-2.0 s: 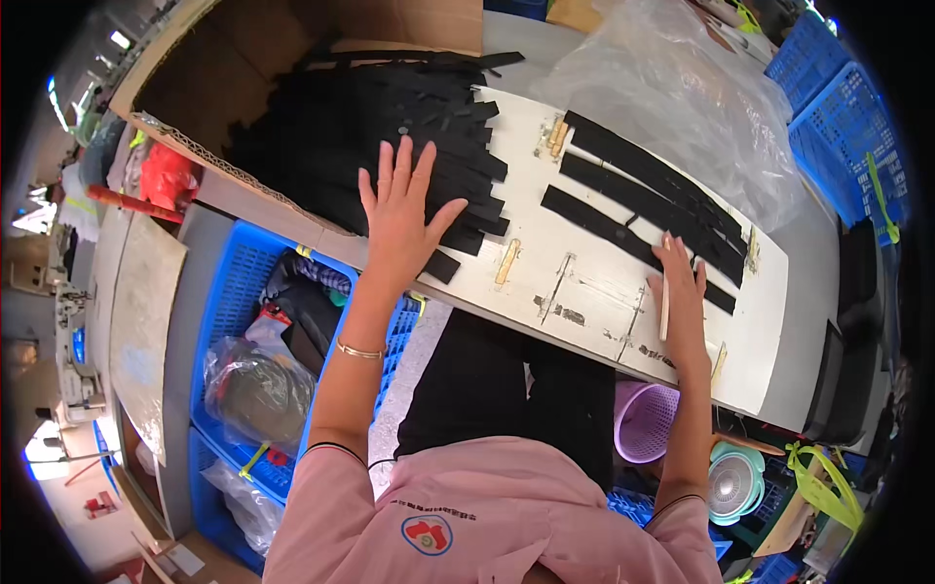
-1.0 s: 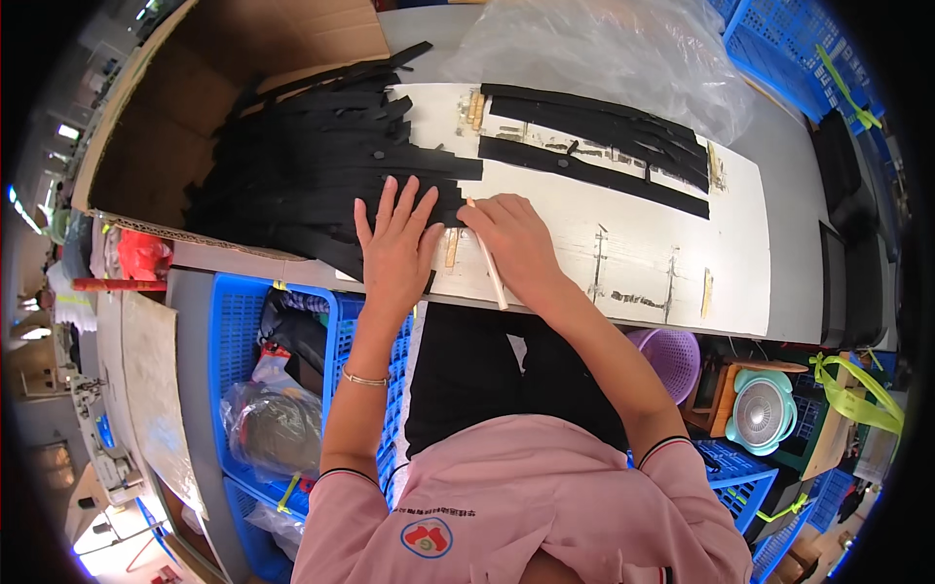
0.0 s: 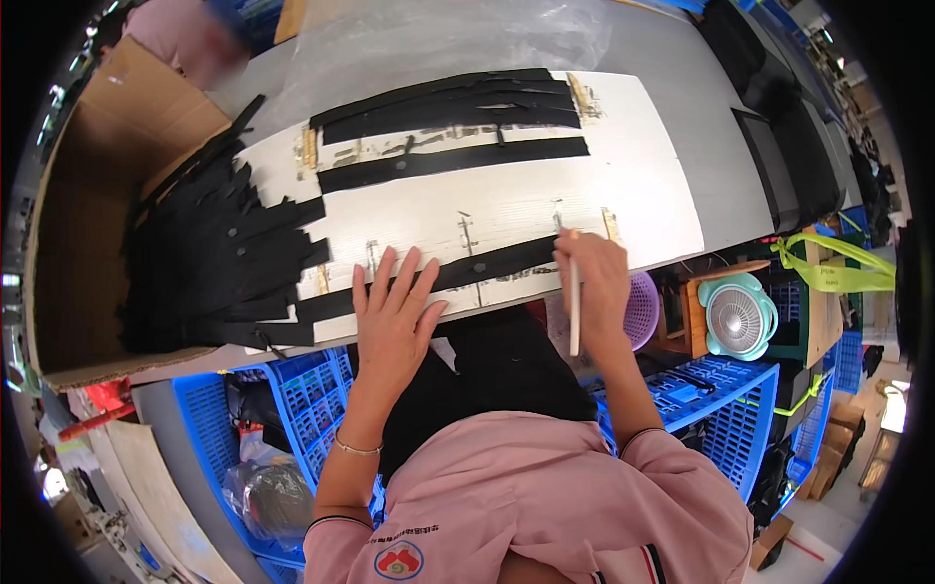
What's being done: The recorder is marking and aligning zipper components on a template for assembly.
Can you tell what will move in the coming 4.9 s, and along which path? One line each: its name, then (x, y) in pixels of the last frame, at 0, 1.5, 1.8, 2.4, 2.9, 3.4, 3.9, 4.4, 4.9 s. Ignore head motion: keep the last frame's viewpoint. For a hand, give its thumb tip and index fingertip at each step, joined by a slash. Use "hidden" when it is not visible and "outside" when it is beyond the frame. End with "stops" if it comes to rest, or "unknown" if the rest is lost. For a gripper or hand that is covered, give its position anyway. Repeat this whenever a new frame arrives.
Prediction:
white marking pencil: (574, 295) (617, 293) (496, 261) (436, 250) (432, 255) (461, 295) (508, 279) (547, 238) (517, 233)
black zipper strip: (435, 277) (468, 256) (465, 255) (464, 254) (466, 257) stops
left hand: (437, 305)/(433, 264) (418, 323)/(369, 279) (419, 322)/(370, 279) (425, 321)/(375, 278) (423, 321)/(375, 277) (422, 326)/(372, 281) (432, 316)/(393, 269) (470, 269)/(467, 257) (470, 269)/(467, 257)
right hand: (557, 261)/(564, 242) (599, 259)/(594, 238) (442, 260)/(433, 249) (393, 259)/(395, 259) (390, 272)/(395, 278) (438, 277)/(427, 267) (481, 259)/(472, 248) (497, 235)/(491, 224) (479, 236)/(480, 241)

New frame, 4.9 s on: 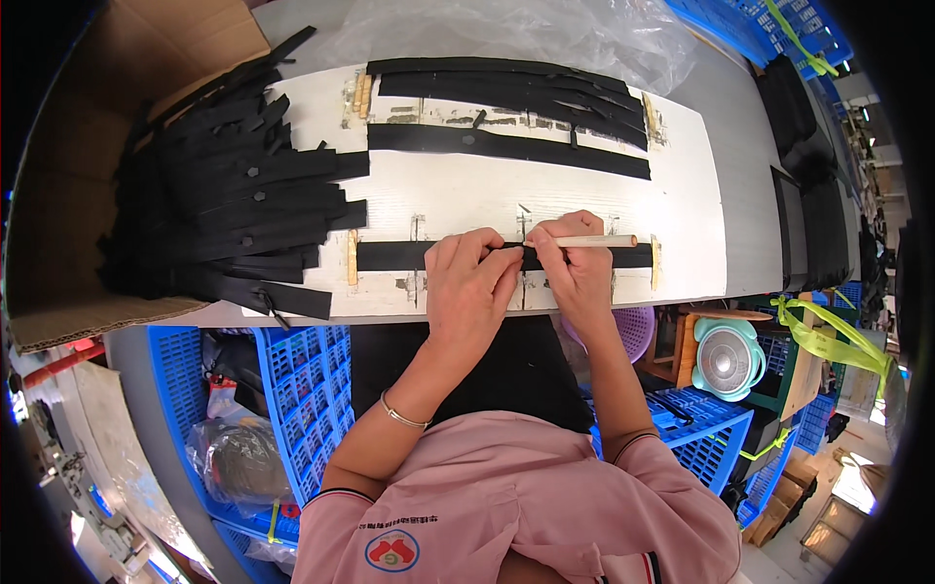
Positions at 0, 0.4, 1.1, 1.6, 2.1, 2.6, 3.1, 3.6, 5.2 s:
white marking pencil: (576, 241) (581, 255) (638, 260) (662, 255) (650, 256) (648, 255) (682, 278) (678, 269) (640, 315)
black zipper strip: (505, 257) (506, 257) (508, 256) (506, 253) (502, 256) (500, 253) (511, 224) (510, 168) (510, 168)
left hand: (514, 265)/(516, 253) (513, 268)/(514, 254) (511, 267)/(512, 255) (529, 264)/(531, 250) (583, 264)/(591, 253) (582, 260)/(587, 250) (566, 272)/(574, 225) (343, 260)/(357, 205) (415, 301)/(393, 251)
right hand: (536, 235)/(534, 240) (534, 256)/(530, 260) (589, 251)/(579, 259) (629, 241)/(618, 246) (618, 244)/(611, 243) (618, 250)/(610, 260) (651, 256)/(636, 265) (646, 248)/(634, 255) (636, 285)/(643, 262)

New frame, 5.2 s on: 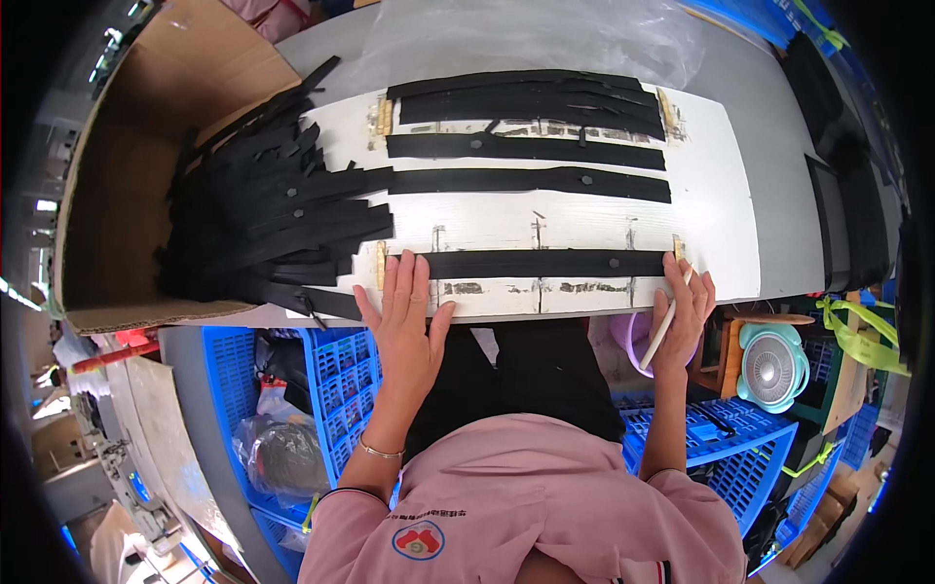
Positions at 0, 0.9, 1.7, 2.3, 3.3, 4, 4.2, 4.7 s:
white marking pencil: (666, 320) (503, 248) (510, 256) (602, 249) (588, 256) (685, 250) (675, 251) (670, 253)
left hand: (442, 307)/(420, 261) (465, 303)/(433, 259) unknown
right hand: (661, 288)/(668, 264) (458, 247)/(456, 248) (467, 263)/(461, 273) (559, 236)/(554, 245) (549, 259)/(548, 271) (650, 238)/(637, 251) (642, 239)/(632, 251) (638, 248)/(632, 262)

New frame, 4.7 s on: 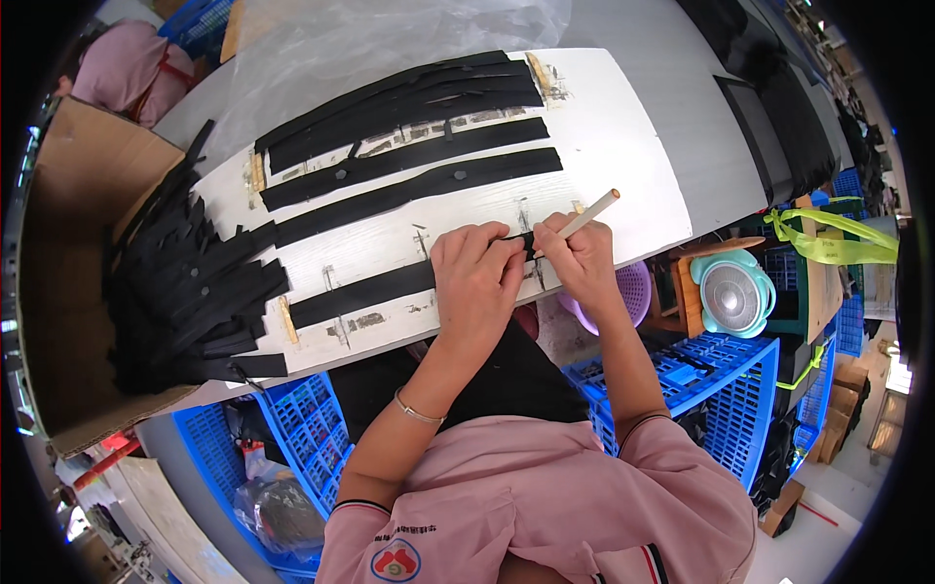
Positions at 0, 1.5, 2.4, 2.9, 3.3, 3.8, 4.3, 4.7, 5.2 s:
white marking pencil: (579, 222) (610, 222) (528, 307) (564, 299) (586, 296) (593, 238) (599, 239) (592, 242) (604, 230)
black zipper strip: (431, 273) (529, 164) stops
black zipper strip: hidden hidden (393, 297) (426, 282) (440, 275) (433, 278) stops
left hand: (518, 258)/(515, 248) (243, 314)/(234, 289) (476, 288)/(473, 249) (500, 307)/(486, 254) unknown
right hand: (541, 227)/(541, 242) (567, 214)/(555, 228) (508, 290)/(511, 257) (547, 276)/(561, 244) (572, 267)/(581, 241) (547, 228)/(542, 233) (550, 232)/(543, 239) (546, 238)/(545, 253) (562, 227)/(555, 252)

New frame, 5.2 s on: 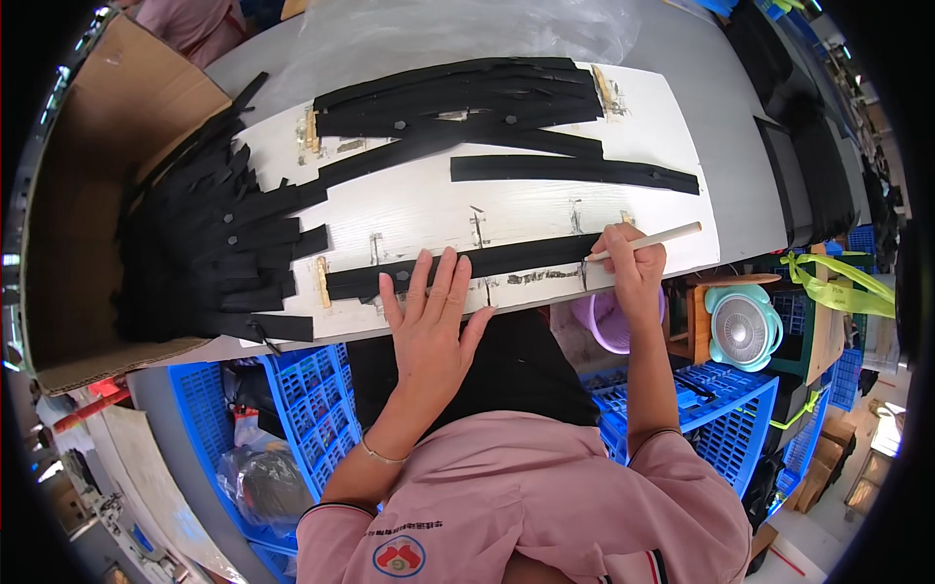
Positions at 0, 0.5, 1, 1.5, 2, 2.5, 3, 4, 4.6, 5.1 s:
white marking pencil: (644, 241) (550, 240) (549, 244) (553, 237) (553, 235) (552, 233) (443, 238) (428, 259) (511, 276) (526, 217)
black zipper strip: (475, 263) (479, 263) (478, 261) (476, 260) (476, 258) (473, 258) (474, 261) hidden (487, 214) (486, 162)
black zipper strip: hidden hidden hidden hidden hidden hidden hidden hidden (249, 267) (326, 267)
right hand: (606, 232)/(595, 256) (499, 232)/(498, 245) (502, 239)/(501, 251) (503, 240)/(501, 260) (509, 232)/(502, 257) (508, 229)/(499, 254) (391, 244)/(398, 255) (383, 277)/(398, 285) (498, 258)/(484, 220) (513, 195)/(504, 156)

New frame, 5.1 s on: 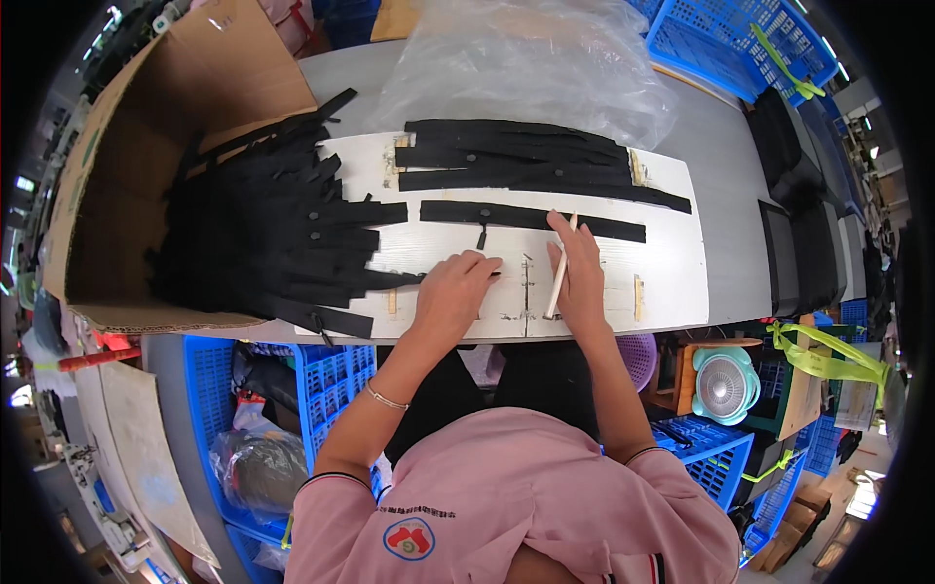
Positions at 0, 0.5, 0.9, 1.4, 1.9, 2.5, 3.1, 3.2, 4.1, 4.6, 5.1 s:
white marking pencil: (561, 267) (590, 334) (612, 327) (626, 330) (629, 296) (630, 296) (641, 294) (642, 292) (563, 283) (566, 273) (593, 260)
black zipper strip: (389, 279) (483, 288) (512, 294) (517, 290) (518, 293) (517, 293) (520, 292) (519, 293) (517, 296) (513, 290) (526, 284)
left hand: (485, 283)/(494, 262) (569, 307)/(585, 263) (568, 316)/(570, 285) (577, 301)/(581, 289) (579, 304)/(582, 290) (581, 306)/(584, 290) (525, 329)/(520, 296) (520, 328)/(517, 296) (527, 331)/(520, 299) (524, 327)/(518, 292) (539, 318)/(529, 283)
right hand: (553, 248)/(553, 217) (579, 320)/(597, 294) (602, 314)/(618, 288) (618, 307)/(631, 282) (605, 286)/(598, 285) (607, 291)/(598, 299) (614, 290)/(601, 301) (615, 289)/(603, 300) (536, 276)/(533, 281) (534, 283)/(535, 290) (562, 258)/(555, 275)

